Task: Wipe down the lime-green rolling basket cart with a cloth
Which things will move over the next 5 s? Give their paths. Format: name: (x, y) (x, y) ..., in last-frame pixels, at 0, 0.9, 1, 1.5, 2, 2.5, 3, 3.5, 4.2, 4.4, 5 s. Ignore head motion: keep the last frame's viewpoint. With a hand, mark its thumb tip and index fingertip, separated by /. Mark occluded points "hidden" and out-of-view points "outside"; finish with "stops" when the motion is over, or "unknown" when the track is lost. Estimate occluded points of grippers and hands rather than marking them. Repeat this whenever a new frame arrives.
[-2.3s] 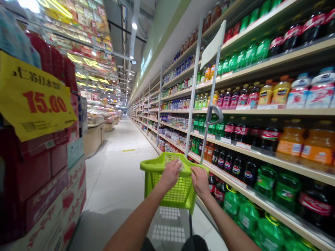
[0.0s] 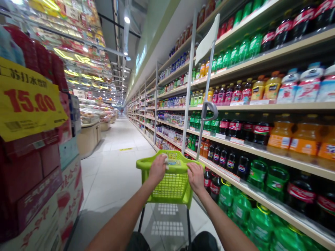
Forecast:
lime-green basket cart: (169, 178) (168, 178) (168, 179) (166, 173) (164, 166) (167, 162) (165, 162) (166, 161) stops
small white cloth: (165, 162) (170, 159) (169, 159) (172, 161) (170, 157) (195, 154) (197, 156) (183, 155) (177, 153) (176, 153) (166, 153)
left hand: (164, 164)/(168, 157) (167, 163)/(171, 157) (165, 163)/(168, 156) (162, 170)/(159, 162) (162, 167)/(159, 159) (164, 164)/(162, 157) stops
right hand: (188, 169)/(186, 165) (191, 171)/(188, 163) (190, 168)/(189, 158) (174, 162)/(174, 153) (172, 161)/(168, 154) (195, 158)/(191, 154) (197, 157)/(195, 154) (184, 157)/(180, 153) (180, 157)/(176, 151) (180, 158)/(176, 151) (171, 159)/(166, 151)

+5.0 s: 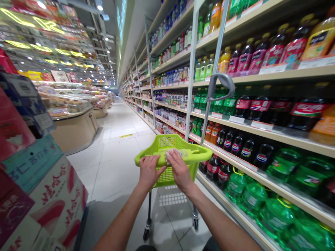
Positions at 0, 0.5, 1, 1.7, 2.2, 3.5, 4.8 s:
lime-green basket cart: (169, 162) (171, 159) (171, 159) (168, 160) (167, 161) (167, 161) (159, 164)
small white cloth: (170, 156) (167, 155) (166, 154) (183, 150) (176, 152) (147, 158) (167, 161)
left hand: (164, 165)/(161, 157) (165, 163)/(162, 156) (164, 163)/(162, 156) (160, 165)/(158, 155) (172, 160)/(176, 149) (145, 166)/(151, 158) (164, 170)/(169, 160)
right hand: (177, 163)/(169, 154) (174, 162)/(167, 153) (174, 160)/(166, 152) (182, 154)/(177, 145) (183, 150)/(183, 141) (185, 157)/(184, 147) (190, 161)/(184, 156)

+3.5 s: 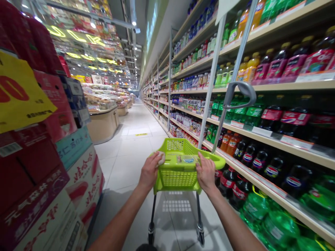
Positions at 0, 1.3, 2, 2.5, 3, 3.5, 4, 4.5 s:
lime-green basket cart: (179, 165) (172, 166) (170, 173) (171, 172) (175, 176) (176, 176) (173, 172) (170, 171)
small white cloth: (161, 158) (179, 165) (187, 168) (187, 168) (173, 172) (155, 173) (178, 171) (230, 172)
left hand: (158, 166)/(165, 159) (175, 173)/(182, 164) (181, 176)/(187, 167) (177, 175)/(185, 168) (166, 178)/(173, 171) (150, 181)/(157, 171) (174, 176)/(175, 165) (181, 179)/(180, 166)
right hand: (198, 164)/(198, 153) (203, 168)/(197, 162) (218, 170)/(212, 165) (223, 170)/(217, 170) (207, 176)/(202, 170) (207, 176)/(204, 169) (194, 182)/(193, 169) (225, 179)/(230, 168)

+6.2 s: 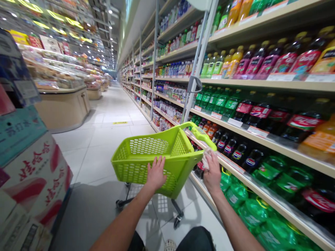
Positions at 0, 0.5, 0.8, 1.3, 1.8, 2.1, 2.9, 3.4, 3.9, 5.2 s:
lime-green basket cart: (157, 160) (158, 160) (158, 159) (159, 161) (161, 161) (163, 161) (165, 162) (164, 162) (165, 161) (160, 160)
small white cloth: (206, 158) (205, 156) (188, 171) (184, 171) (176, 169) (170, 183) (140, 174) (132, 182) (155, 182) (178, 178)
left hand: (165, 175)/(164, 157) (164, 178)/(165, 159) (165, 178)/(166, 159) (156, 175)/(156, 159) (152, 181)/(153, 162) (146, 183)/(149, 164) (124, 181)/(130, 163) (123, 179)/(127, 160) (134, 181)/(143, 167) (160, 177)/(163, 160)
right hand: (203, 168)/(202, 158) (203, 167)/(202, 156) (194, 178)/(189, 168) (187, 177)/(182, 168) (179, 179)/(173, 170) (174, 186)/(167, 179) (142, 183)/(137, 175) (135, 191)/(129, 186) (159, 186)/(152, 179) (181, 179)/(175, 172)

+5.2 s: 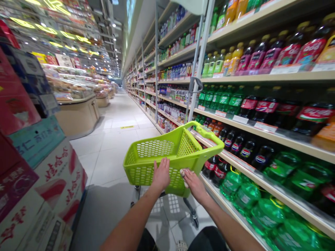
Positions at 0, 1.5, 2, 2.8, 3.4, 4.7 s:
lime-green basket cart: (166, 159) (165, 174) (169, 171) (172, 174) stops
small white cloth: (184, 176) (198, 160) (202, 158) (183, 167) (164, 170) (158, 178)
left hand: (167, 175)/(169, 159) (163, 190)/(165, 168) (164, 191)/(167, 170) (150, 193)/(152, 173) (161, 176)/(160, 164) (151, 182)/(158, 170)
right hand: (188, 177)/(181, 171) (203, 165)/(197, 159) (203, 164)/(197, 158) (185, 172)/(180, 164) (167, 174)/(163, 168) (192, 170)/(190, 167)

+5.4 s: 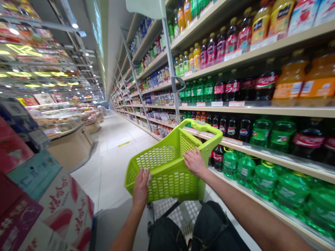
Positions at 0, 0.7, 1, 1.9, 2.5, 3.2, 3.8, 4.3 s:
small white cloth: (148, 178) (133, 184) (161, 174) (157, 172) (177, 146) (176, 159) (178, 161) (181, 157)
left hand: (145, 181)/(150, 170) (132, 188)/(135, 175) (155, 177)/(160, 168) (153, 188)/(151, 170) (155, 187)/(153, 169) (155, 189)/(154, 170) (156, 187)/(154, 170) (160, 179)/(160, 168)
right hand: (184, 159)/(182, 156) (184, 160)/(182, 157) (184, 160)/(182, 157) (158, 175)/(153, 170) (180, 149)/(177, 143) (178, 162)/(173, 158) (182, 161)/(178, 159) (180, 150)/(181, 151)

